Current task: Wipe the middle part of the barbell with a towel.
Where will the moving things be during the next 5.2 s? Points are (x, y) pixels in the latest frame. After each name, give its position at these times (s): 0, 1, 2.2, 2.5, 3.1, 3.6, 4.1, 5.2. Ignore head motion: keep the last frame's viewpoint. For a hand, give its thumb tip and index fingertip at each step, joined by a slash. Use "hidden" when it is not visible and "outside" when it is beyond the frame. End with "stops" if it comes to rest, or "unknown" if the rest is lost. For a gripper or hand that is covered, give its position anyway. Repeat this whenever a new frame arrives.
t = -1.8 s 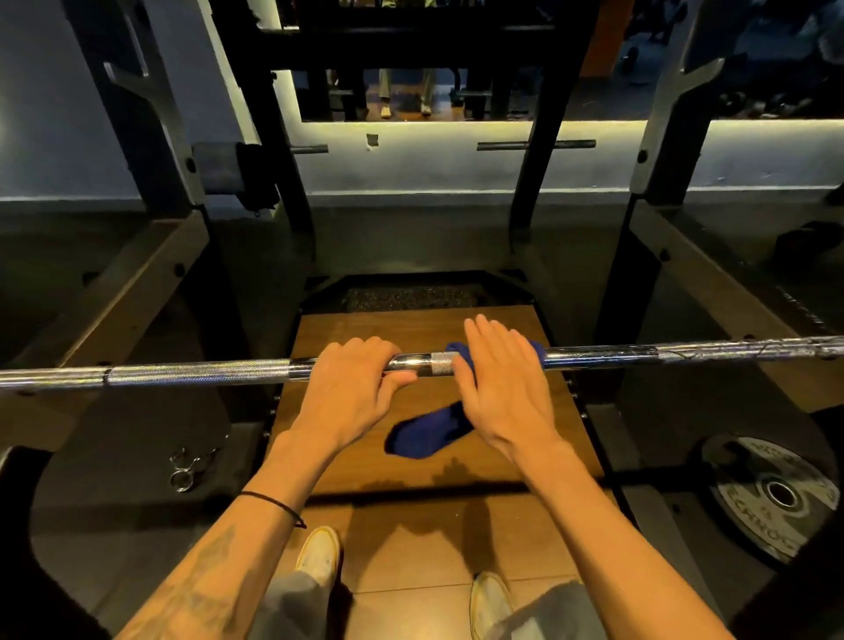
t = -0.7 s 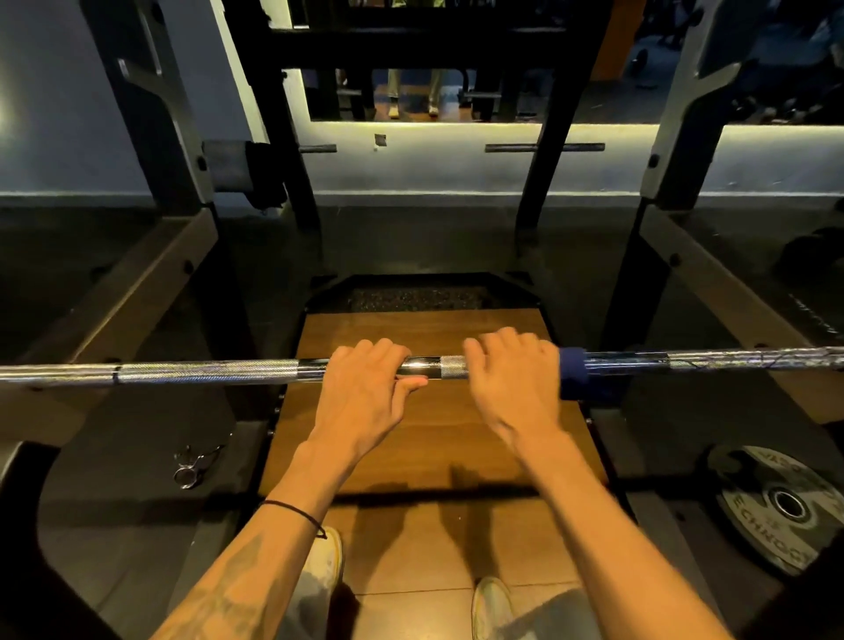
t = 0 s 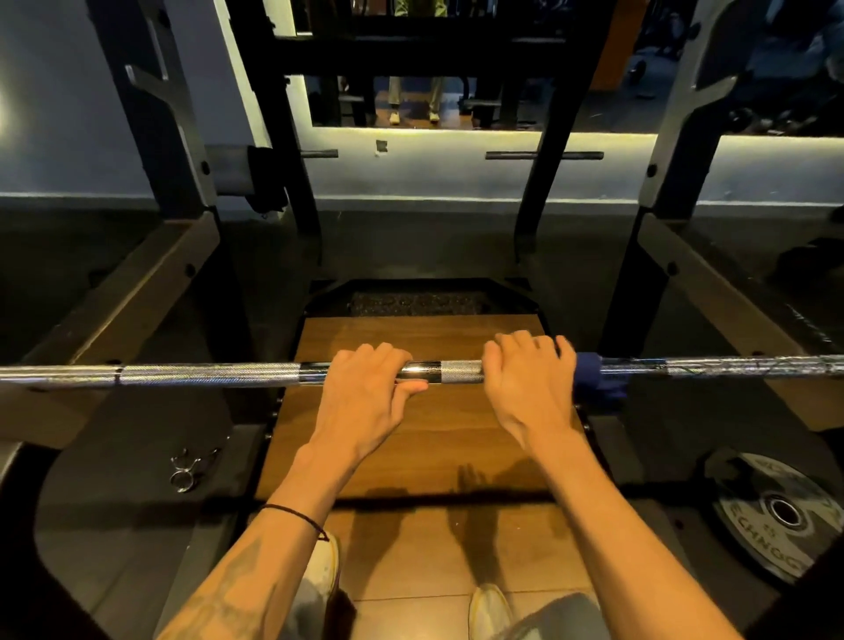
dark blue towel: (587, 375) (413, 381) (512, 366) (418, 412) (429, 366) (540, 361) (512, 432) (485, 375)
steel barbell: (485, 371) (479, 370) (489, 371) (484, 372) (486, 370) (491, 371) (518, 365) (490, 370)
left hand: (425, 377)/(407, 366) (412, 372)/(402, 370) (427, 377)/(408, 365) (413, 378)/(408, 365) (414, 385)/(410, 361) (419, 368)/(409, 360) (476, 331)/(446, 322) (478, 371)/(466, 363)
right hand: (494, 344)/(497, 365) (399, 372)/(422, 344) (499, 365)/(515, 356) (423, 376)/(434, 349) (430, 366)/(439, 352) (542, 363)/(540, 364) (526, 370)/(530, 374) (501, 354)/(502, 375)

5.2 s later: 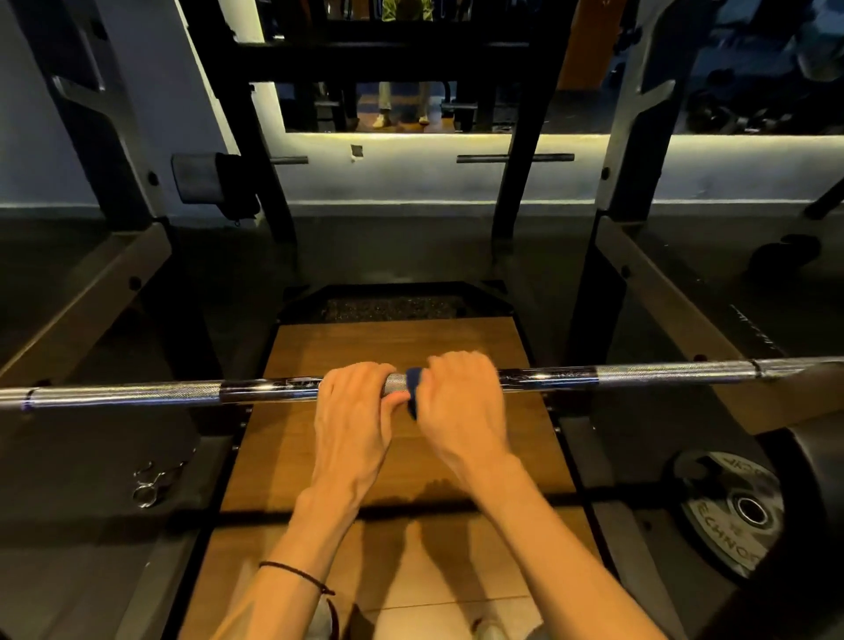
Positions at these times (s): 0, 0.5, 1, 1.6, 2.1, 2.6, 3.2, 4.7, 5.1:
dark blue towel: (414, 388) (427, 383) (476, 386) (447, 399) (402, 454) (457, 385) (504, 389) (443, 388) (509, 423)
left hand: (403, 384)/(394, 376) (398, 397)/(388, 377) (396, 401)/(383, 378) (430, 395)/(394, 367) (389, 390)/(391, 378) (439, 378)/(396, 374) (421, 393)/(403, 380) (428, 375)/(418, 376) (429, 385)/(419, 373)
right hand: (428, 367)/(433, 387) (436, 367)/(438, 386) (491, 365)/(491, 388) (464, 376)/(472, 385) (398, 370)/(409, 384) (470, 359)/(477, 384) (522, 363)/(528, 388) (463, 358)/(468, 387) (526, 362)/(534, 387)

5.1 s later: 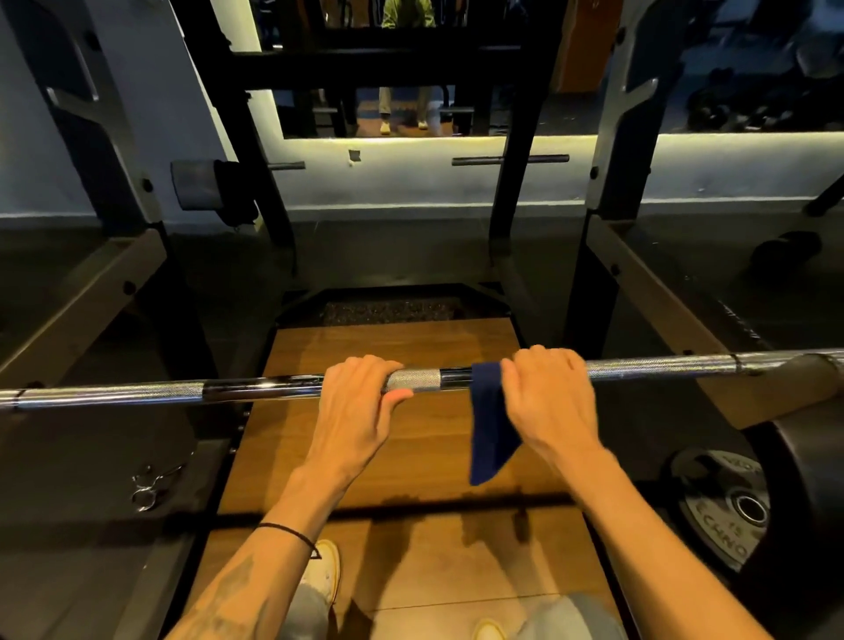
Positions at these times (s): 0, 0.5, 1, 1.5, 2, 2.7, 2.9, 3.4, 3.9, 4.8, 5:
dark blue towel: (491, 420) (422, 416) (476, 410) (446, 418) (414, 370) (428, 387) (419, 430) (549, 419) (480, 410) (558, 413) (565, 408)
left hand: (409, 383)/(401, 371) (403, 382)/(400, 373) (425, 343)/(407, 370) (419, 363)/(408, 385) (415, 377)/(416, 374) (411, 376)/(406, 386) (416, 328)/(404, 357) (443, 351)/(415, 390) (428, 387)/(420, 372) (437, 382)/(423, 371) (435, 385)/(422, 371)
right hand: (506, 360)/(515, 385) (446, 368)/(463, 387) (498, 356)/(504, 380) (464, 360)/(479, 382) (426, 363)/(438, 383) (442, 368)/(452, 387) (434, 364)/(441, 386) (569, 354)/(577, 381) (505, 362)/(519, 387) (567, 352)/(583, 377) (583, 352)/(589, 378)

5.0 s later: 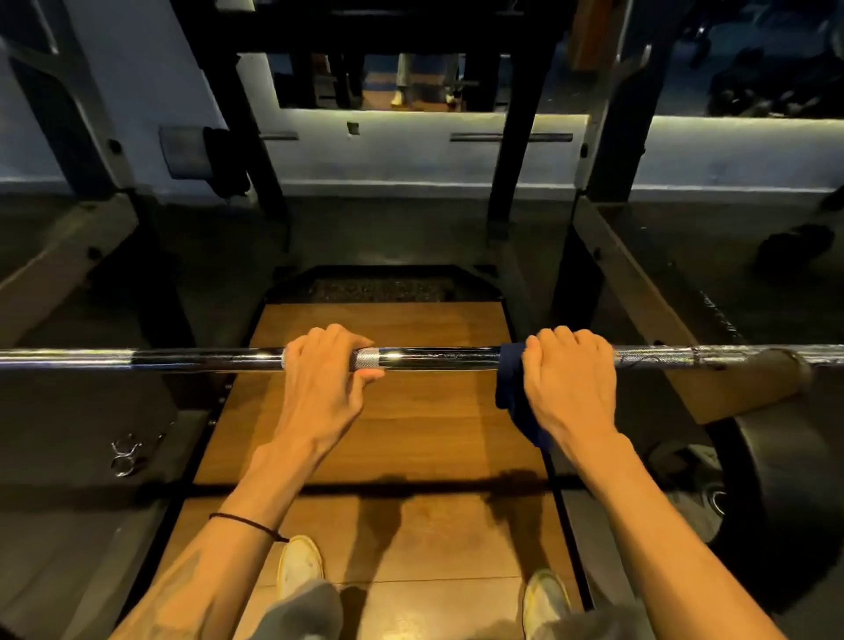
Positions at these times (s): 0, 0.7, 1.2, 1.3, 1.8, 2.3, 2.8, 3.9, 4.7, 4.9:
dark blue towel: (516, 393) (529, 388) (412, 386) (423, 380) (466, 370) (513, 371) (528, 402) (476, 356) (508, 397) (600, 400)
left hand: (382, 365)/(368, 350) (369, 367)/(360, 354) (406, 349)/(414, 334) (417, 352)/(417, 322) (409, 372)/(415, 350) (437, 360)/(418, 347) (438, 362)/(420, 352) (477, 374)/(472, 346) (513, 352)/(485, 355) (511, 363)/(492, 348)
right hand: (537, 337)/(543, 364) (548, 338)/(559, 366) (425, 341)/(433, 357) (430, 344)/(438, 359) (486, 349)/(488, 362) (539, 337)/(542, 365) (545, 337)/(555, 364) (492, 347)/(496, 365) (528, 344)/(533, 365) (618, 342)/(622, 366)

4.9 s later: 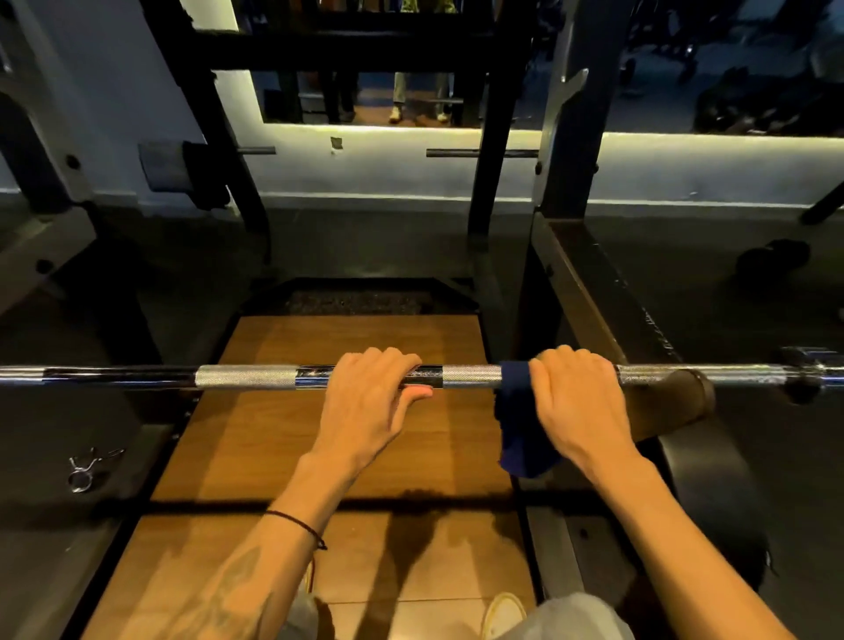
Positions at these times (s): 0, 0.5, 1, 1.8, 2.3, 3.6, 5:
dark blue towel: (521, 420) (453, 413) (434, 409) (445, 429) (440, 371) (546, 388) (488, 388)
left hand: (430, 382)/(416, 366) (440, 379)/(408, 369) (433, 375)/(421, 369) (450, 383)/(423, 367) (448, 375)/(431, 372) (490, 365)/(462, 366) (488, 364)/(469, 358)
right hand: (538, 362)/(544, 385) (483, 367)/(490, 387) (444, 360)/(448, 381) (458, 367)/(465, 387) (460, 360)/(466, 380) (568, 356)/(567, 378) (511, 354)/(509, 376)

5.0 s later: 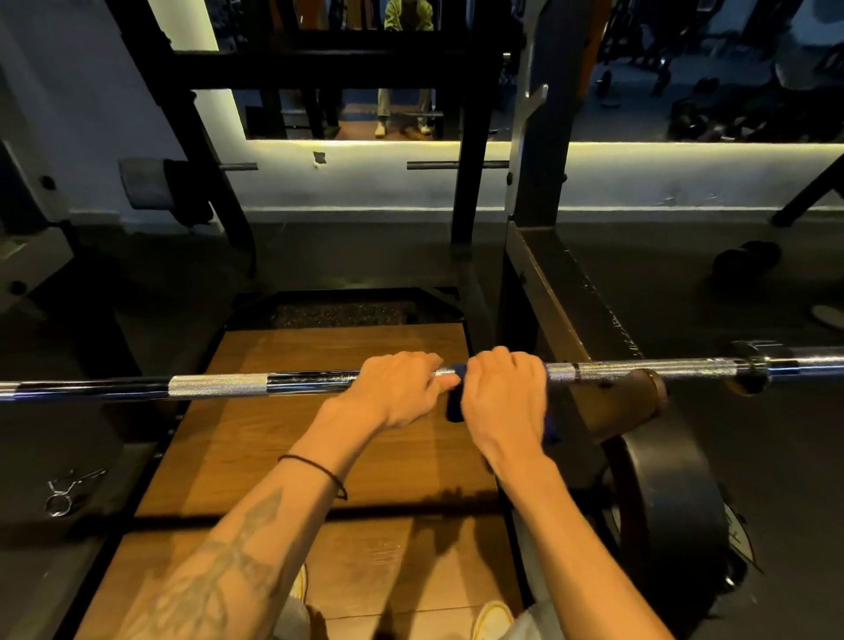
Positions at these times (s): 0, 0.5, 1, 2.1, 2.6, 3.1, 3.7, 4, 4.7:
dark blue towel: (456, 393) (517, 394) (520, 399) (516, 416) (526, 410) (490, 412) (451, 420) (493, 383) (454, 395)
left hand: (455, 370)/(439, 365) (456, 388)/(444, 368) (449, 393)/(442, 375) (434, 393)/(418, 375) (430, 389)/(418, 374) (436, 360)/(431, 351) (430, 391)/(419, 374) (435, 392)/(422, 375) (442, 353)/(428, 369)
right hand: (477, 359)/(477, 382) (539, 359)/(537, 384) (538, 366)/(540, 387) (532, 359)/(531, 384) (548, 364)/(548, 386) (519, 367)/(525, 388) (480, 375)/(488, 392) (509, 361)/(507, 383) (472, 361)/(470, 383)

